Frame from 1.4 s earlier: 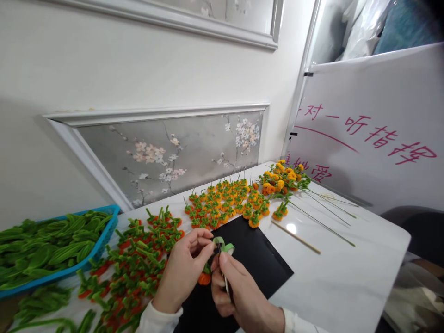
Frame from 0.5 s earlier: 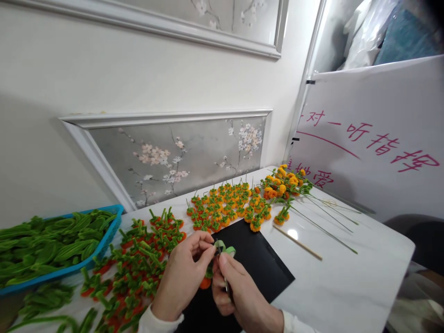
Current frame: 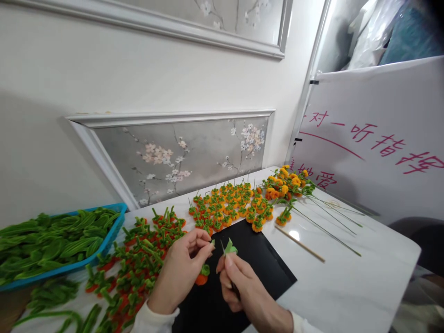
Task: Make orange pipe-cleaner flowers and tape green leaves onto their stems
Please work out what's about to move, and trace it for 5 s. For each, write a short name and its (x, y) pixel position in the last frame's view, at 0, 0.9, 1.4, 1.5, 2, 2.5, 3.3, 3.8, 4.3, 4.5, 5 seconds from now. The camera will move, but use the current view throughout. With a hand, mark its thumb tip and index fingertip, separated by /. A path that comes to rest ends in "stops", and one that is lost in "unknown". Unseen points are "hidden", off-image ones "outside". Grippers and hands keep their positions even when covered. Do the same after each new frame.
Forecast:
orange pipe-cleaner flower: (202, 275) (202, 279) hidden hidden hidden hidden hidden (211, 269) (217, 272) stops
green floral tape roll: (231, 251) (226, 261) (228, 261) (228, 262) (227, 264) (227, 262) (228, 261) (231, 259) stops
metal thread snips: (230, 272) hidden hidden hidden hidden hidden hidden (260, 263) stops
left hand: (214, 244)/(212, 243) (213, 250)/(214, 238) (220, 261)/(224, 242) (217, 258)/(224, 242) (215, 259)/(224, 252) (214, 256)/(224, 249) (216, 255)/(226, 249) (218, 247)/(220, 236) (228, 248)/(225, 238) stops
right hand: (226, 256)/(223, 276) (224, 251)/(221, 246) (224, 250)/(227, 257) (224, 250)/(227, 257) (227, 256)/(229, 263) (228, 250)/(228, 257) (231, 249)/(231, 256) (235, 231)/(226, 230) (225, 243)/(226, 252) (227, 238)/(225, 250) (227, 244)/(228, 249)

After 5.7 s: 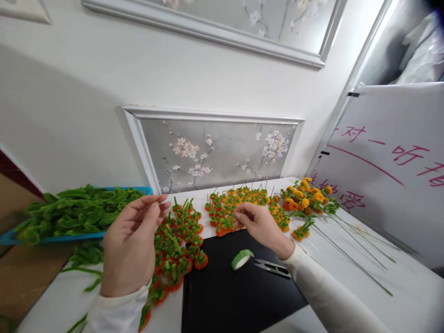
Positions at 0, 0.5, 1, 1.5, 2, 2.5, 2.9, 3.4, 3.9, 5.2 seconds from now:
orange pipe-cleaner flower: (234, 225) (244, 225) (258, 223) hidden hidden hidden hidden hidden hidden hidden
orange pipe-cleaner flower: (201, 260) (201, 260) (201, 260) (201, 260) (201, 260) (201, 260) (201, 260) (201, 260) (208, 257) (232, 264)
green floral tape roll: (241, 260) (241, 260) (241, 260) (235, 259) (237, 246) (245, 257) (247, 254) (237, 256) (233, 277) hidden
metal thread snips: (273, 268) (273, 268) (273, 268) (273, 268) (261, 261) (286, 253) (303, 262) stops
left hand: (163, 203)/(159, 199) (180, 207)/(180, 202) (230, 227)/(233, 226) (221, 254)/(223, 251) (228, 262)/(224, 243) (244, 265)/(251, 261) (250, 267)/(254, 275) (232, 279)/(232, 271) (211, 260)/(211, 254) (237, 266)/(237, 261)
right hand: (239, 213)/(237, 220) (250, 216)/(247, 221) (261, 214)/(258, 220) (258, 223)/(251, 222) (257, 252)/(256, 253) (289, 258)/(286, 256) (250, 240)/(244, 246) (241, 258)/(241, 272) (237, 274)/(239, 278) (240, 261)/(242, 268)

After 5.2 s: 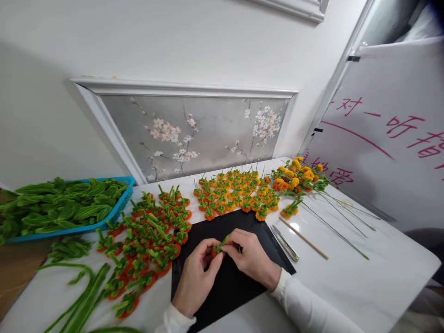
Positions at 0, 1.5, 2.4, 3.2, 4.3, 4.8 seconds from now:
orange pipe-cleaner flower: (217, 250) (221, 260) (222, 262) (221, 260) (220, 259) (221, 251)
left hand: (221, 251)/(222, 246) (219, 248)/(220, 249) (223, 252)/(224, 250) (220, 255)/(225, 257) (218, 247)/(222, 248) (221, 254)/(219, 241)

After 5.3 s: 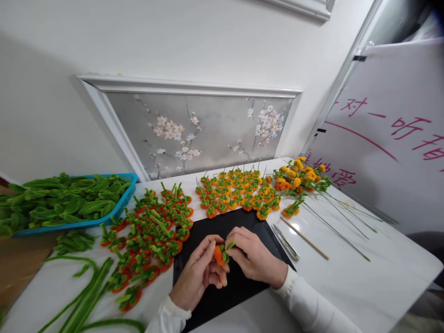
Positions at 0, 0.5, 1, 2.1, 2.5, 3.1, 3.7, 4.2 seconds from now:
orange pipe-cleaner flower: (221, 254) (224, 254) (222, 262) (219, 251) (218, 255) (218, 250) (218, 245) (217, 249)
left hand: (218, 242)/(223, 242) (229, 254)/(228, 249) (227, 255)/(226, 258) (228, 256)/(225, 243) (219, 239)/(222, 243) (224, 249)/(225, 247) (226, 253)/(218, 257) (225, 243)/(216, 253)
right hand: (230, 247)/(228, 255) (228, 246)/(228, 252) (226, 249)/(227, 255) (229, 246)/(229, 252) (227, 248)/(226, 253) (227, 244)/(226, 250) (222, 243)/(222, 246) (223, 237)/(221, 241)

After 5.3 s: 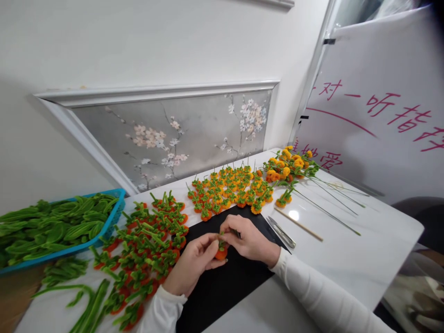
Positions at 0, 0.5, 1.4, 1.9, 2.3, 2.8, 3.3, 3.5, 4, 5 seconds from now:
orange pipe-cleaner flower: (221, 251) (218, 254) (216, 250) (221, 243) (217, 263) (215, 263) (216, 259) (216, 260) (215, 264) (214, 265)
left hand: (224, 244)/(227, 243) (222, 246)/(223, 244) (220, 243)/(222, 243) (224, 246)/(220, 251) (226, 254)/(222, 262) (225, 251)/(223, 237) (223, 245)/(225, 234) (225, 245)/(223, 230) (224, 250)/(222, 231) (222, 246)/(221, 229)
right hand: (223, 235)/(223, 239) (223, 238)/(216, 231) (223, 236)/(221, 239) (224, 240)/(219, 242) (223, 241)/(217, 248) (221, 243)/(218, 245) (222, 239)/(217, 239) (222, 240)/(216, 241) (223, 241)/(221, 247) (222, 242)/(219, 244)

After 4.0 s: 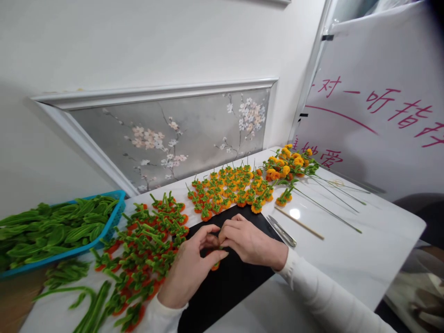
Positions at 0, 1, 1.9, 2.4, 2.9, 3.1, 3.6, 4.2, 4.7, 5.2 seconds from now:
orange pipe-cleaner flower: (215, 265) (214, 266) (215, 261) (206, 254) (214, 266) (208, 254) (216, 263) (220, 268) (211, 271) (212, 273)

